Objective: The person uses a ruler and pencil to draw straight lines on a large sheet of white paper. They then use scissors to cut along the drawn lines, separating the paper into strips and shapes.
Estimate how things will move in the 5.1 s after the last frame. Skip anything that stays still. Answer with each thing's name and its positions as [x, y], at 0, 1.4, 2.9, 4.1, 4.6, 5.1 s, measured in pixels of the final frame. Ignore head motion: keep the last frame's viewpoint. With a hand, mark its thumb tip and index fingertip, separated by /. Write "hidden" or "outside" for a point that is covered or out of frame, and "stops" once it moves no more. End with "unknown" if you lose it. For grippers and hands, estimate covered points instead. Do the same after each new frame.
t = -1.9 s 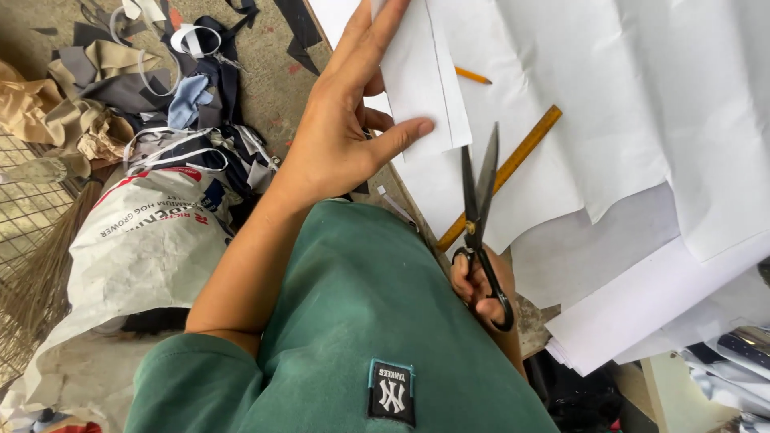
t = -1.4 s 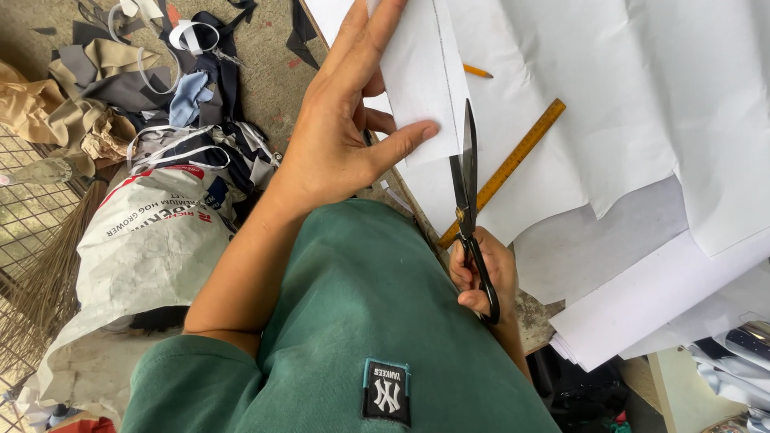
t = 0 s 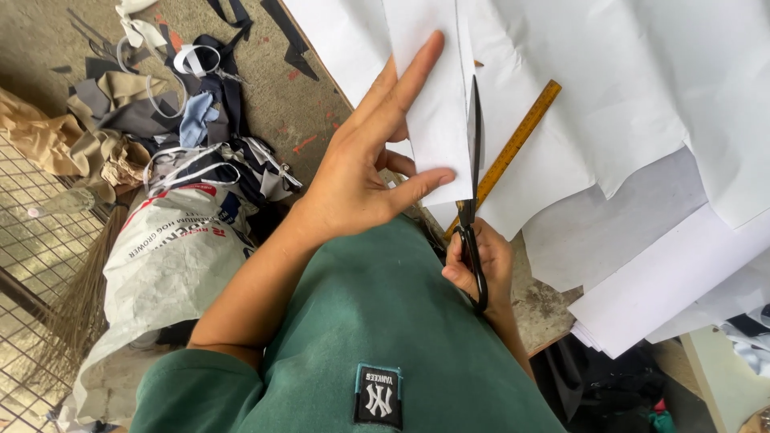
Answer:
black tailor's scissors: [468, 210] [463, 211] [461, 221] [462, 227] [464, 212] [466, 215]
folded white paper piece: [433, 99] [428, 96] [433, 84] [434, 136] [437, 175] [433, 175]
left hand: [458, 168]/[430, 45] [437, 159]/[420, 42] [439, 203]/[443, 82] [445, 196]/[438, 103] [450, 220]/[452, 136] [449, 221]/[454, 144]
right hand: [440, 265]/[456, 256] [437, 272]/[453, 256] [433, 269]/[453, 270] [430, 270]/[449, 271] [427, 264]/[443, 246] [434, 267]/[452, 257]

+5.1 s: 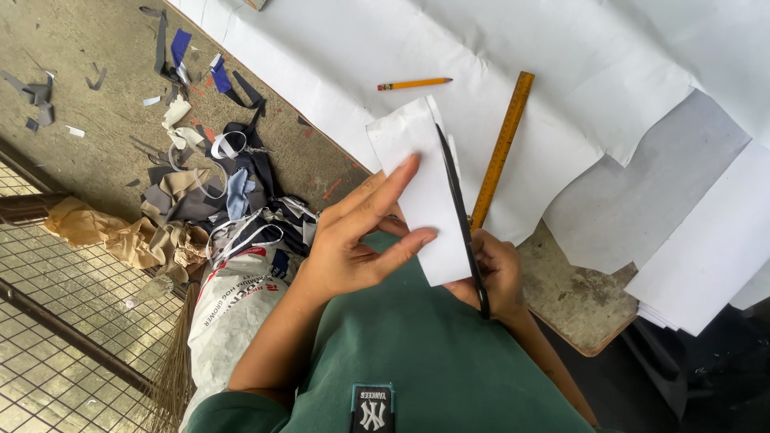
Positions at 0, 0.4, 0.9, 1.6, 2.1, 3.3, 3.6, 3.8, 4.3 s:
black tailor's scissors: [463, 221] [457, 228] [471, 216] [480, 208] [508, 203] [510, 169] [450, 79] [402, 49] [375, 95]
folded white paper piece: [423, 192] [412, 203] [434, 203] [447, 196] [432, 170] [543, 35] [543, 35] [543, 35] hidden
left hand: [431, 234]/[408, 166] [423, 232]/[392, 161] [436, 242]/[416, 162] [440, 240]/[424, 154] [433, 190]/[423, 111] unknown
right hand: [443, 278]/[462, 265] [445, 290]/[457, 274] [447, 278]/[448, 252] [450, 258]/[467, 261] [472, 264]/[485, 258] [472, 206]/[479, 215] [402, 113]/[404, 126] [350, 87]/[353, 107] [316, 116]/[316, 130]

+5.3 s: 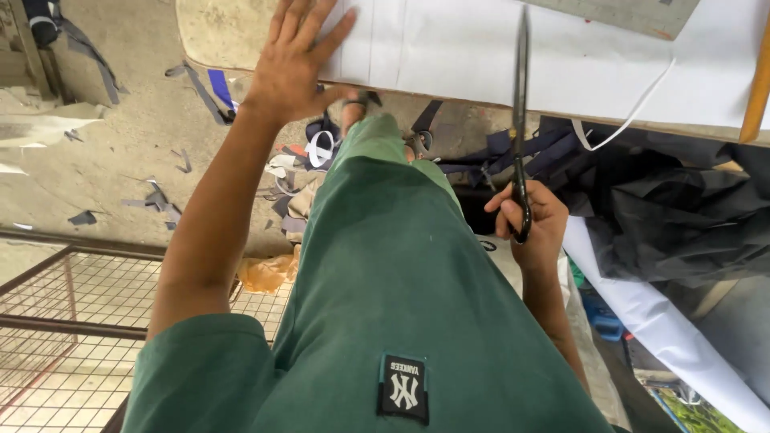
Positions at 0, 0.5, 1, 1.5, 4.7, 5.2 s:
black tailor's scissors: [519, 138] [387, 183] [345, 174] [344, 144] [344, 100] [340, 87]
left hand: [358, 89]/[354, 17] [335, 83]/[334, 58] [326, 67]/[327, 63] [327, 68]/[319, 67] unknown
right hand: [500, 201]/[499, 198] [394, 236]/[393, 246] [338, 227]/[338, 214] [322, 194]/[332, 196] [321, 146]/[333, 159] [317, 130]/[330, 146]

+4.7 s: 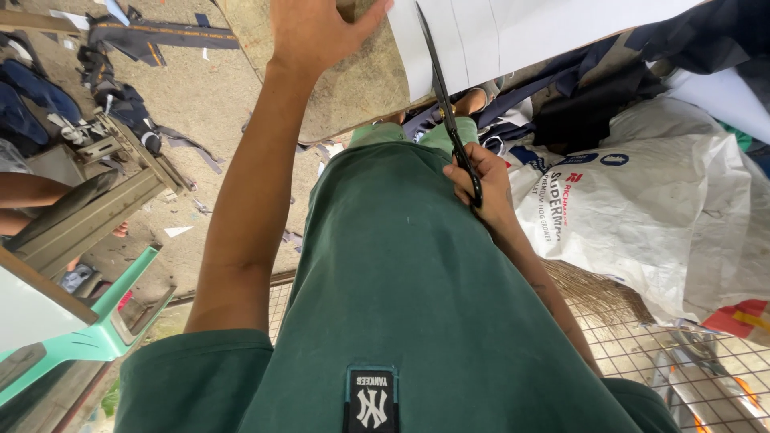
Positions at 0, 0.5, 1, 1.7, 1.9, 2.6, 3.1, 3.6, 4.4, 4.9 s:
black tailor's scissors: [448, 111] [439, 100] [434, 82] [427, 65] [428, 58] [421, 35] [412, 5] outside outside outside
long narrow white paper strip: [413, 54] [408, 47] [403, 40] [400, 30] [401, 23] [391, 8] outside outside outside outside
right hand: [442, 165]/[458, 172] [433, 152]/[450, 161] [425, 135]/[449, 147] [414, 114]/[436, 127] [416, 110]/[437, 122] [407, 89]/[415, 95] [404, 70]/[420, 79] [402, 62]/[416, 74] [399, 44]/[400, 73] [448, 50]/[437, 49]

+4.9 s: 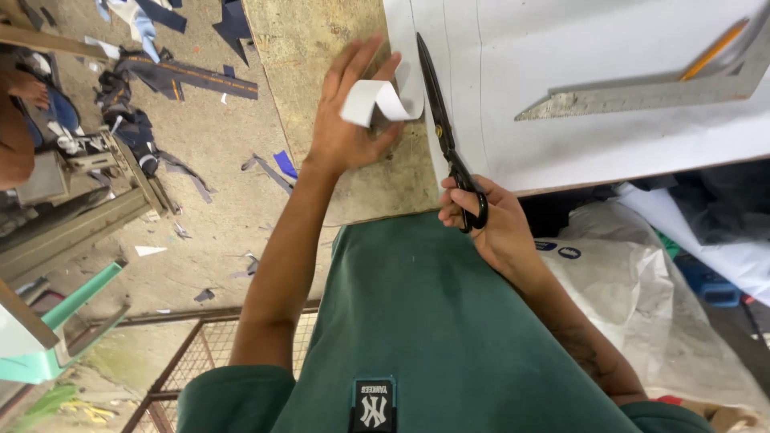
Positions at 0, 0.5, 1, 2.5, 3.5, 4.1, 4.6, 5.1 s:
black tailor's scissors: [443, 132] [448, 134] [429, 108] [422, 51] [417, 26] outside outside outside
long narrow white paper strip: [395, 96] [415, 110] [406, 96] [403, 76] [401, 67] stops
left hand: [406, 117]/[397, 59] [390, 63]/[405, 36] [389, 69]/[407, 46] [388, 75]/[404, 55] [389, 77]/[402, 65] [387, 76]/[400, 66] [383, 77]/[397, 69] [386, 81]/[395, 74]
right hand: [452, 193]/[444, 187] [472, 179]/[454, 188] [437, 160]/[429, 166] [424, 107]/[430, 122] [413, 84]/[416, 93] [416, 55]/[417, 69] [408, 55]/[409, 68] [405, 27]/[408, 45]

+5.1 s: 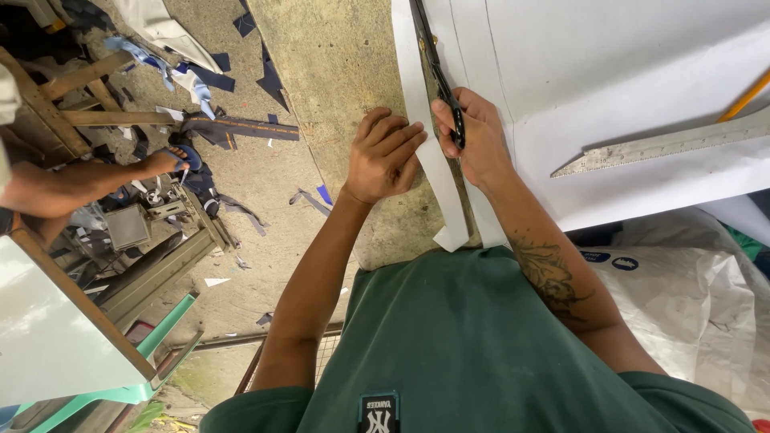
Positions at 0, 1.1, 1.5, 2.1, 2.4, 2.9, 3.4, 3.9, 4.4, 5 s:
black tailor's scissors: [432, 54] [438, 58] [444, 50] [434, 59] [431, 53] [431, 49] [424, 32] [420, 3] outside outside
long narrow white paper strip: [428, 142] [430, 118] [436, 109] [428, 117] [425, 110] [425, 109] [422, 106] [422, 105] [421, 98] [418, 98]
left hand: [420, 147]/[427, 138] [397, 70]/[365, 20] outside outside outside outside outside outside outside [383, 1]/outside
right hand: [433, 99]/[437, 112] [473, 93]/[452, 120] [471, 108]/[458, 117] [452, 113]/[445, 118] [447, 111]/[442, 116] [443, 106]/[442, 112] [431, 88]/[438, 96] [427, 55]/[439, 71] [419, 28]/[425, 41] [413, 15]/[421, 27]

